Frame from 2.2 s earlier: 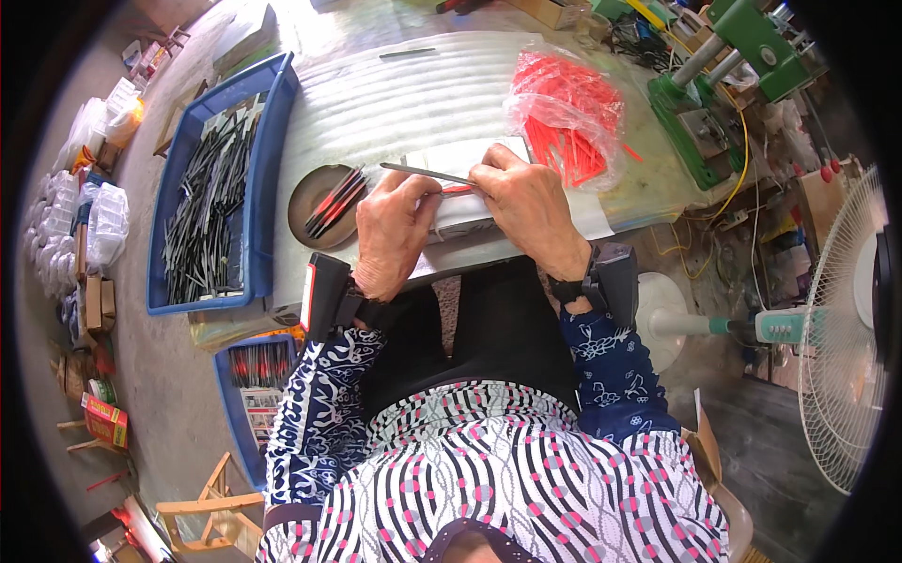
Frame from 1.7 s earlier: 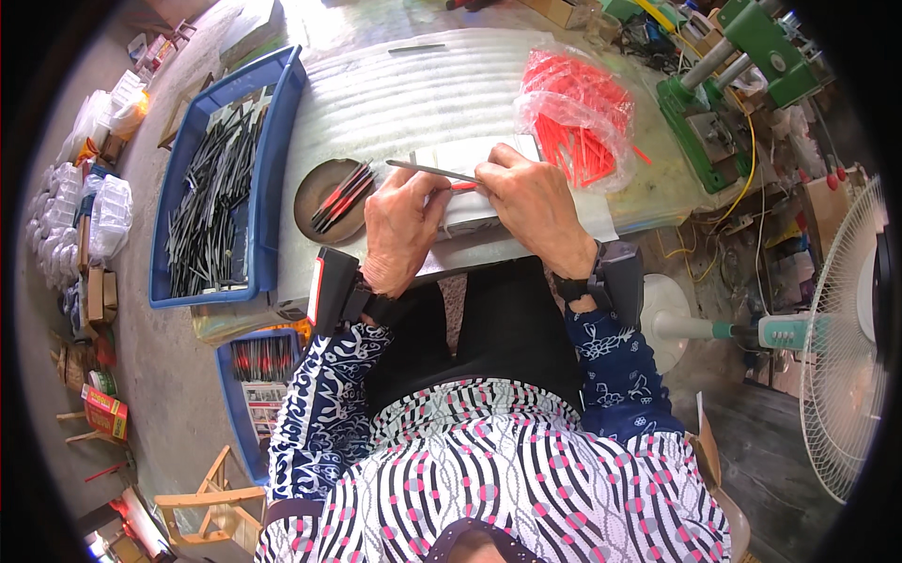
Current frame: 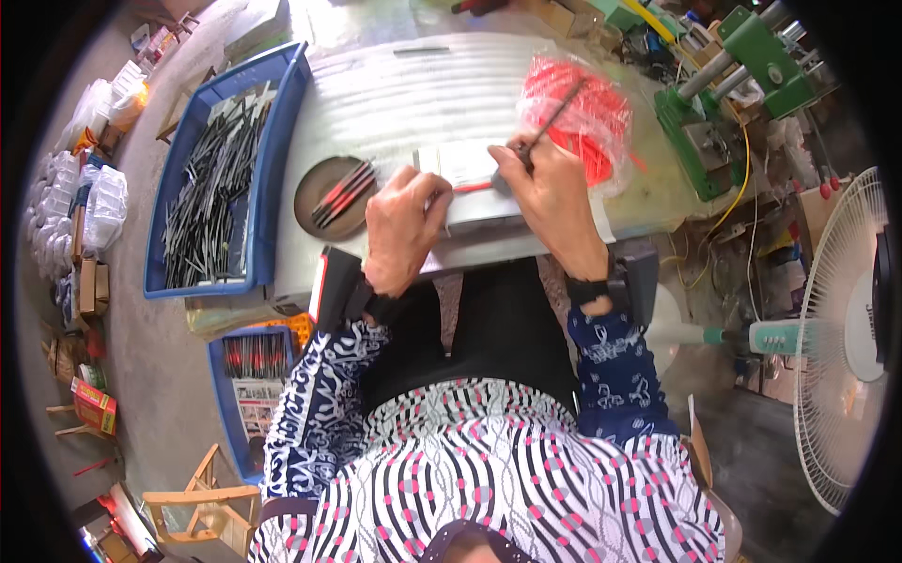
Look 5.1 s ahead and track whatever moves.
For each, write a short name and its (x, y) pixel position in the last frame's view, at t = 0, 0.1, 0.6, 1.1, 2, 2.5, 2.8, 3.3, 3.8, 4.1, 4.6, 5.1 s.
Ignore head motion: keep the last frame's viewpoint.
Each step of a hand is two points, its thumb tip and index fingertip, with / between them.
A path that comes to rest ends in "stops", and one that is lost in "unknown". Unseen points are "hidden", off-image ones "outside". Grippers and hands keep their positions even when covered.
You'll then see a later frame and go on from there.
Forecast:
black-handled metal file tool: (536, 138) (598, 123) (544, 144) (547, 138) (546, 143) (534, 150) (557, 161) (544, 162) (553, 161) (551, 162) (555, 164) (607, 150)
black metal tweezers: (467, 189) (472, 188) (466, 189) (467, 190) (461, 192) (456, 192) (413, 186) (344, 194) hidden hidden hidden hidden
red plastic strip: (476, 186) (483, 185) (478, 187) (475, 187) (473, 189) (467, 190) (424, 181) (350, 188) hidden hidden hidden hidden
left hand: (448, 192)/(445, 189) (446, 194)/(444, 188) (443, 195)/(442, 188) (445, 198)/(443, 192) (437, 198)/(435, 193) (428, 193)/(425, 189) (379, 200)/(377, 194) (320, 212)/(317, 208) (253, 218)/(253, 210) (251, 245)/(244, 242) (240, 236)/(232, 234) (308, 213)/(307, 207)
right hand: (491, 143)/(509, 141) (538, 127)/(548, 131) (504, 155)/(521, 153) (456, 151)/(480, 143) (495, 146)/(507, 148) (489, 151)/(507, 151) (507, 163)/(519, 165) (503, 166)/(516, 167) (509, 166)/(521, 169) (509, 162)/(523, 167) (511, 164)/(525, 167) (576, 150)/(584, 152)

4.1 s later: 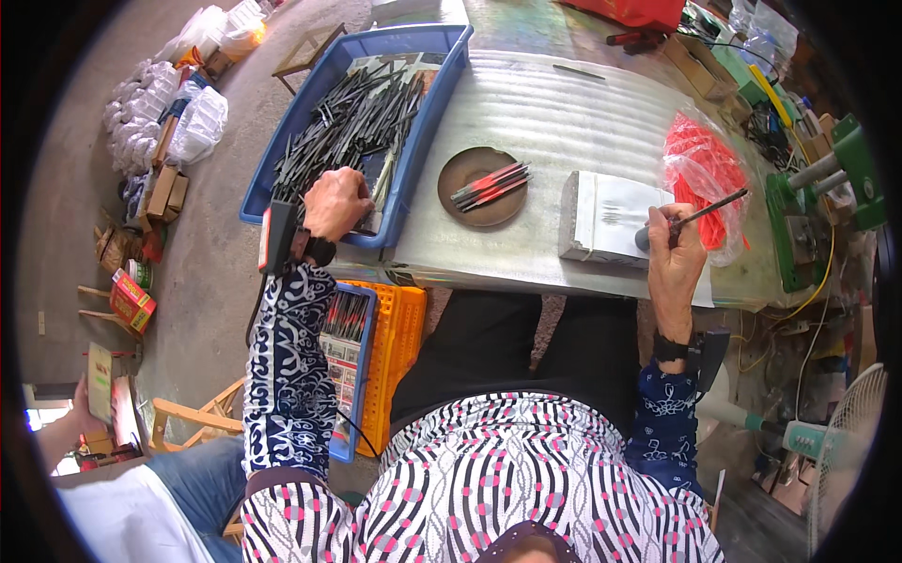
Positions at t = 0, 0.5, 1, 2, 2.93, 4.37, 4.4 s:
black-handled metal file tool: (684, 221) (686, 224) (727, 224) (680, 201) (620, 208) (595, 202) (595, 202)
black metal tweezers: hidden hidden (469, 157) (614, 216) (598, 215) stops
left hand: (369, 204)/(362, 198) (359, 191)/(350, 187) (458, 193)/(456, 187) (583, 216)/(588, 209) stops
right hand: (649, 209)/(658, 217) (650, 211)/(660, 218) (703, 215)/(708, 219) (677, 224)/(686, 226) (626, 229)/(627, 218) (625, 219)/(621, 214) (624, 217)/(620, 213)

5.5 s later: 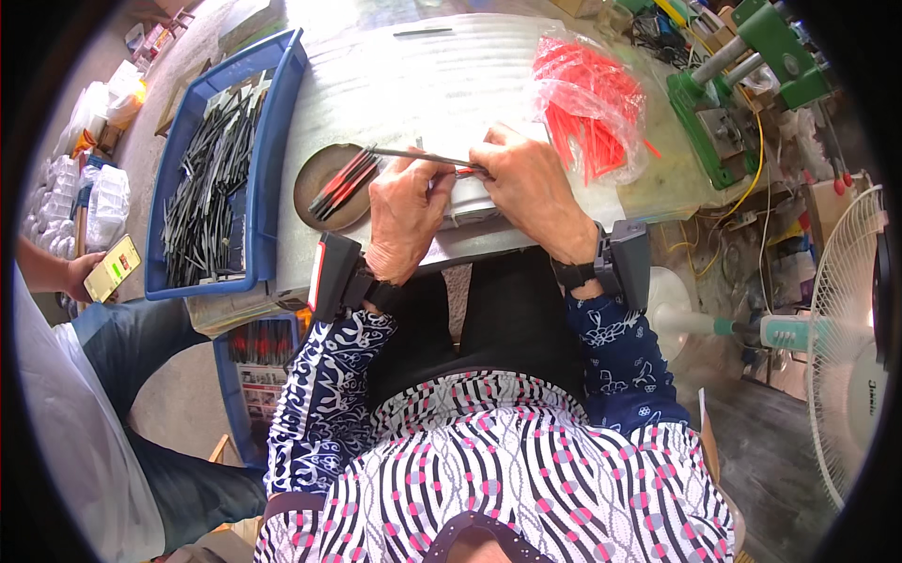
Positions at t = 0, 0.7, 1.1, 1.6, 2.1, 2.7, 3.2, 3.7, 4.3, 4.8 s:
black-handled metal file tool: (451, 160) (576, 118) (531, 124) (558, 123) (510, 114) (574, 79) (543, 134) (545, 141) stops
black metal tweezers: (459, 173) (472, 169) (466, 172) (475, 171) (466, 172) (473, 169) (429, 163) (344, 180) hidden hidden
red plastic strip: (469, 170) (485, 165) (477, 169) (487, 167) (474, 171) (484, 166) (440, 156) (351, 175) hidden hidden
left hand: (450, 177)/(449, 170) (449, 175)/(448, 168) (451, 174)/(449, 169) (449, 177)/(445, 172) (448, 178)/(444, 172) (450, 177)/(446, 172) (400, 175)/(397, 171) (319, 200)/(318, 196) (207, 212)/(204, 209) (215, 203)/(202, 198)
right hand: (482, 165)/(477, 166) (514, 126)/(539, 131) (487, 131)/(509, 136) (518, 131)/(535, 131) (452, 124)/(479, 116) (482, 97)/(509, 100) (494, 138)/(504, 146) (497, 143)/(510, 148) (510, 144)/(518, 152) (503, 149)/(512, 150)

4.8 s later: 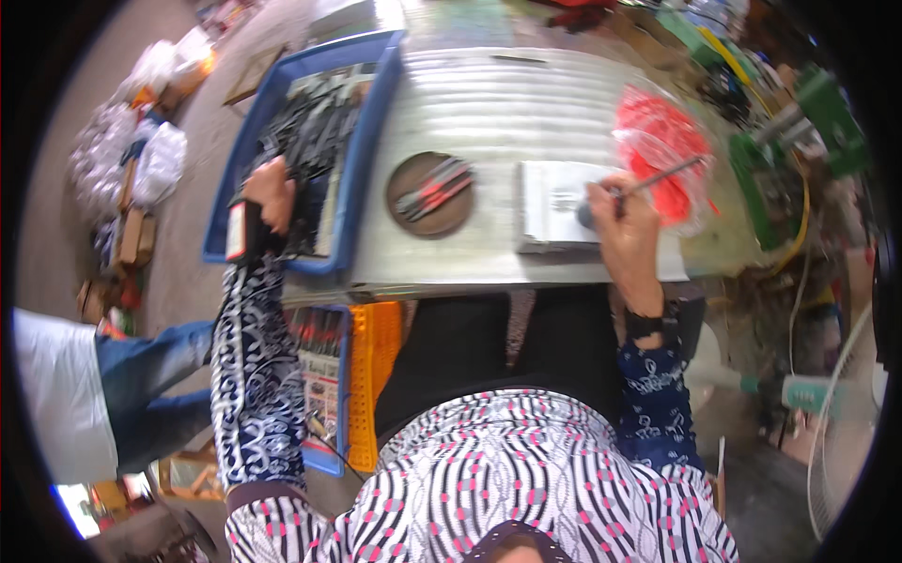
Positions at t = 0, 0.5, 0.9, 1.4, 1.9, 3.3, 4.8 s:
black-handled metal file tool: (631, 190) (676, 187) (651, 180) (654, 176) (649, 173) (545, 177) hidden
black metal tweezers: hidden (263, 160) (385, 151) (527, 184) (569, 195) (546, 194) (559, 194)
left hand: (288, 182)/(276, 174) (272, 181)/(267, 178) (359, 178)/(357, 170) (492, 204)/(492, 196) (538, 203)/(534, 199) (537, 194)/(535, 183) (536, 197)/(534, 194)
right hand: (591, 186)/(598, 189) (668, 204)/(669, 200) (650, 201)/(657, 203) (653, 192)/(661, 196) (647, 207)/(648, 200) (574, 189)/(567, 186) (617, 145)/(626, 151)

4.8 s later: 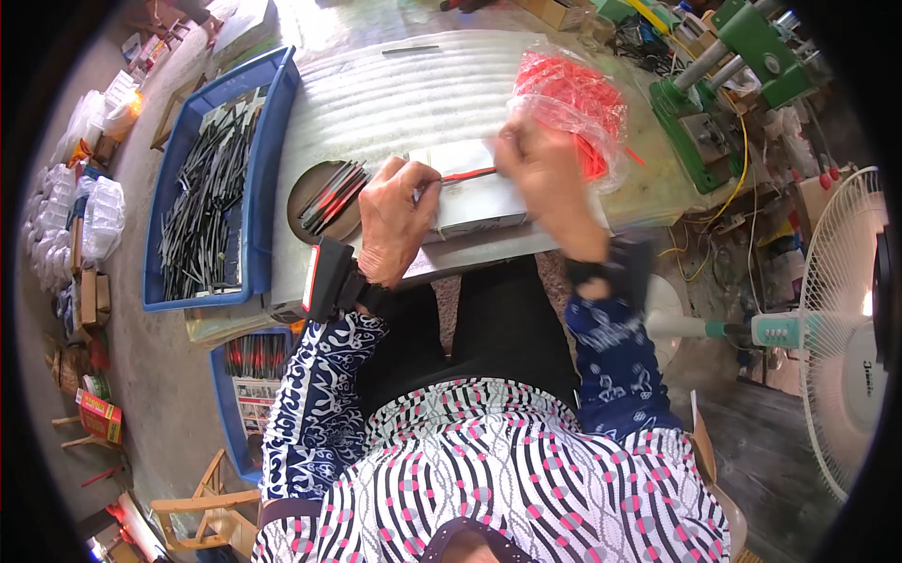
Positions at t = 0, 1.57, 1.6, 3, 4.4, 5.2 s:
black-handled metal file tool: hidden (498, 121) (508, 131) (554, 151) (551, 159) (613, 143)
left hand: (436, 185)/(434, 182) (436, 182)/(432, 175) (436, 181)/(433, 174) (281, 214)/(280, 208) (227, 204)/(221, 204) (472, 179)/(471, 170)
right hand: (500, 114)/(517, 118) (454, 146)/(470, 144) (466, 142)/(481, 145) (510, 149)/(517, 158) (506, 155)/(514, 164) (595, 150)/(596, 148)

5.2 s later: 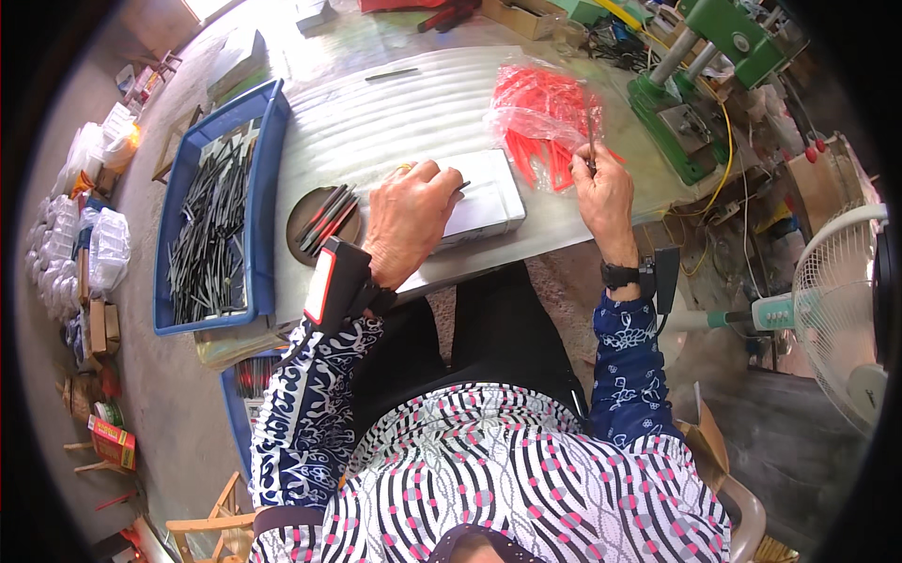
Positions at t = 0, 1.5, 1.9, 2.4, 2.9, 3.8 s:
black-handled metal file tool: (591, 145) (559, 152) (524, 172) (440, 194) (428, 196) (505, 155)
black metal tweezers: (454, 190) (450, 202) (451, 198) (432, 207) (431, 206) (441, 203)
red plastic strip: hidden (545, 176) (497, 203) (445, 201) (440, 202) (452, 199)
left hand: (456, 194)/(454, 186) (415, 215)/(417, 206) (419, 209)/(419, 205) (420, 210)/(417, 199) (422, 211)/(420, 203) (421, 212)/(418, 207)
right hand: (573, 154)/(575, 152) (544, 186)/(543, 173) (506, 203)/(496, 193) (468, 197)/(465, 195) (461, 197)/(454, 194) (465, 178)/(491, 167)

